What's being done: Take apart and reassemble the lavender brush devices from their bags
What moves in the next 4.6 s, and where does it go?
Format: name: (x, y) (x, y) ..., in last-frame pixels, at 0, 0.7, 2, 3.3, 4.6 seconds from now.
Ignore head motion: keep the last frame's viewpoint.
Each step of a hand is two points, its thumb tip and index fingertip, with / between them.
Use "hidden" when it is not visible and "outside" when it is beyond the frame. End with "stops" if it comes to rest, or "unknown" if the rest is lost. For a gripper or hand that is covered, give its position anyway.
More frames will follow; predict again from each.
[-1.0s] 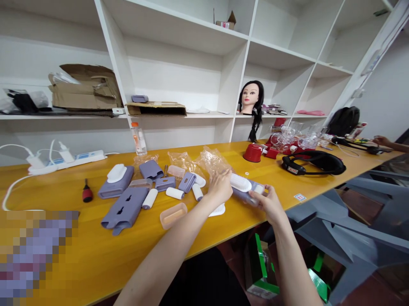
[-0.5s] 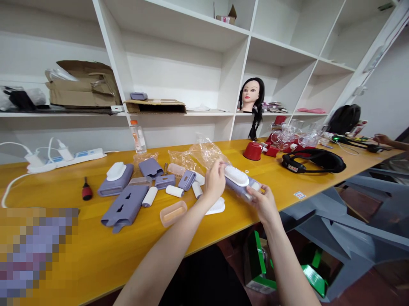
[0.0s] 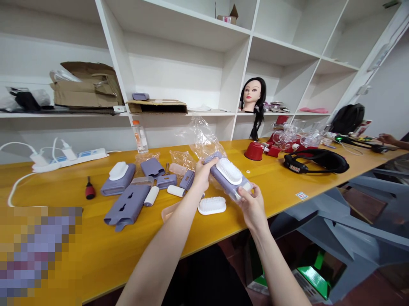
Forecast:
lavender brush device in clear plastic bag: (229, 177) (213, 179) (166, 168) (166, 165) hidden
right hand: (239, 186)/(249, 186) (221, 189)/(236, 182) (193, 149)/(188, 155) unknown

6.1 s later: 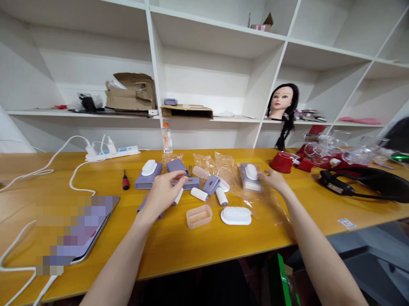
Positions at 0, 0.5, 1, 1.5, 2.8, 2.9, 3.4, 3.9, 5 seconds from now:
lavender slotted case body: (147, 206) (161, 197) (156, 196) (156, 203) (159, 186) (153, 180) (153, 176) (148, 176) (161, 178)
lavender end cap: (212, 185) (212, 185) (212, 185) (209, 184) (215, 176) (217, 174) (225, 167) (216, 169) (190, 196)
left hand: (184, 175)/(186, 173) (172, 206)/(164, 179) (162, 192)/(160, 181) (168, 206)/(158, 182) (162, 179)/(160, 170) (153, 172)/(160, 167) (143, 165)/(158, 160) (129, 169)/(147, 160) (142, 174)/(157, 160)
right hand: (259, 173)/(262, 172) (221, 168)/(221, 165) (211, 171)/(211, 169) (205, 177)/(204, 173) (216, 184)/(210, 170) (216, 181)/(211, 167) (229, 166)/(217, 158) (223, 168)/(212, 161) (178, 214)/(193, 171)

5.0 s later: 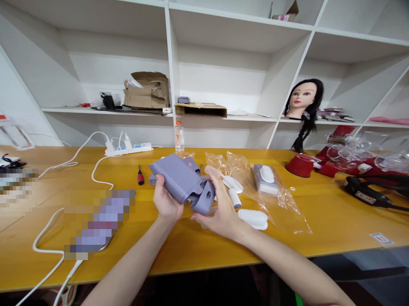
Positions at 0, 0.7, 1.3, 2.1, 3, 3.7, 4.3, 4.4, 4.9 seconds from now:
lavender slotted case body: (177, 177) (174, 178) (173, 179) (163, 176) (176, 179) stops
left hand: (159, 172)/(173, 159) (160, 177)/(165, 161) (160, 177)/(165, 160) (143, 175)/(155, 158) (169, 177)/(173, 162) stops
right hand: (193, 215)/(209, 172) (195, 213)/(209, 173) (192, 218)/(205, 174) (215, 178)/(196, 195) (209, 186)/(195, 197) (208, 185)/(198, 195) (208, 185)/(200, 193) (208, 185)/(200, 191) (208, 186)/(198, 194)

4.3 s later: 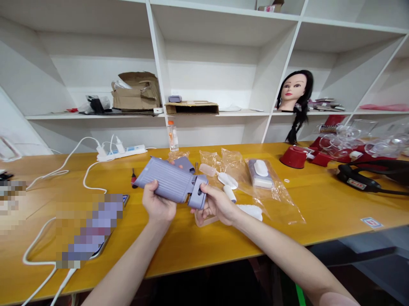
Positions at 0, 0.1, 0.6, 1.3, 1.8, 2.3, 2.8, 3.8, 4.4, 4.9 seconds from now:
lavender slotted case body: (166, 180) (166, 180) (166, 180) (164, 180) (165, 180) (174, 182) (175, 182) (179, 184) (179, 187) (180, 189)
lavender end cap: (199, 192) (199, 192) (199, 193) (200, 190) (200, 192) (209, 192) (205, 193) (208, 194) (208, 204) (206, 208)
left hand: (158, 179)/(164, 165) (158, 179)/(163, 165) (158, 180)/(162, 165) (155, 179)/(160, 162) (159, 179)/(163, 162) (168, 183)/(169, 164) (169, 184)/(173, 167) (174, 187)/(180, 170) (173, 190)/(175, 166) (173, 195)/(177, 168)
right hand: (200, 184)/(192, 192) (200, 184)/(193, 190) (200, 184)/(191, 193) (202, 181)/(193, 188) (201, 183)/(194, 186) (197, 192)/(198, 185) (192, 203)/(194, 186) (192, 205)/(192, 195) (202, 212)/(200, 198) (201, 220)/(197, 205)

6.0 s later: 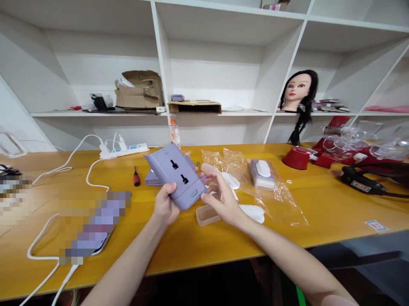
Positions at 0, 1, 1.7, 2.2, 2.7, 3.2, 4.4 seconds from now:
lavender slotted case body: (175, 173) (187, 179) (184, 178) (182, 183) (183, 184) (186, 178) (182, 178)
lavender end cap: (191, 195) (199, 205) (195, 203) (196, 208) (197, 210) (198, 201) (196, 196)
left hand: (179, 180)/(187, 166) (194, 188)/(197, 173) (182, 176)/(195, 172) (172, 176)/(187, 165) (180, 181)/(189, 164) (189, 179)/(185, 173) (185, 177)/(183, 172)
right hand: (202, 195)/(205, 177) (197, 212)/(202, 204) (192, 212)/(191, 196) (197, 220)/(191, 203) (198, 219)/(190, 199) (195, 209)/(197, 197) (192, 207)/(193, 178)

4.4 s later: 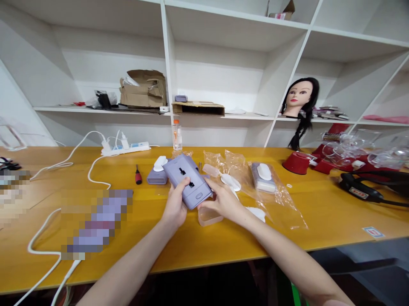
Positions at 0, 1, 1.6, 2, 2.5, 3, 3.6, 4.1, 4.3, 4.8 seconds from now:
lavender slotted case body: (185, 178) (186, 173) (193, 181) (189, 186) (190, 185) (193, 184) (193, 186) stops
lavender end cap: (198, 196) (199, 189) (197, 208) (186, 213) (188, 213) (195, 211) (198, 213) stops
white oval brush head: (254, 215) (235, 191) (205, 180) (202, 187) (203, 186) (205, 187) (209, 185) (207, 183) (207, 184) (206, 186)
left hand: (188, 177)/(185, 172) (176, 172)/(183, 166) (187, 177)/(195, 172) (185, 172)/(200, 174) (189, 174)/(200, 175) (187, 175)/(194, 172) (187, 178)/(192, 171) (189, 180)/(190, 168) stops
right hand: (195, 207)/(196, 179) (237, 204)/(232, 189) (200, 189)/(206, 173) (212, 187)/(199, 188) (215, 187)/(196, 188) (204, 188)/(202, 169) (208, 177)/(206, 166) (205, 181)/(205, 168) stops

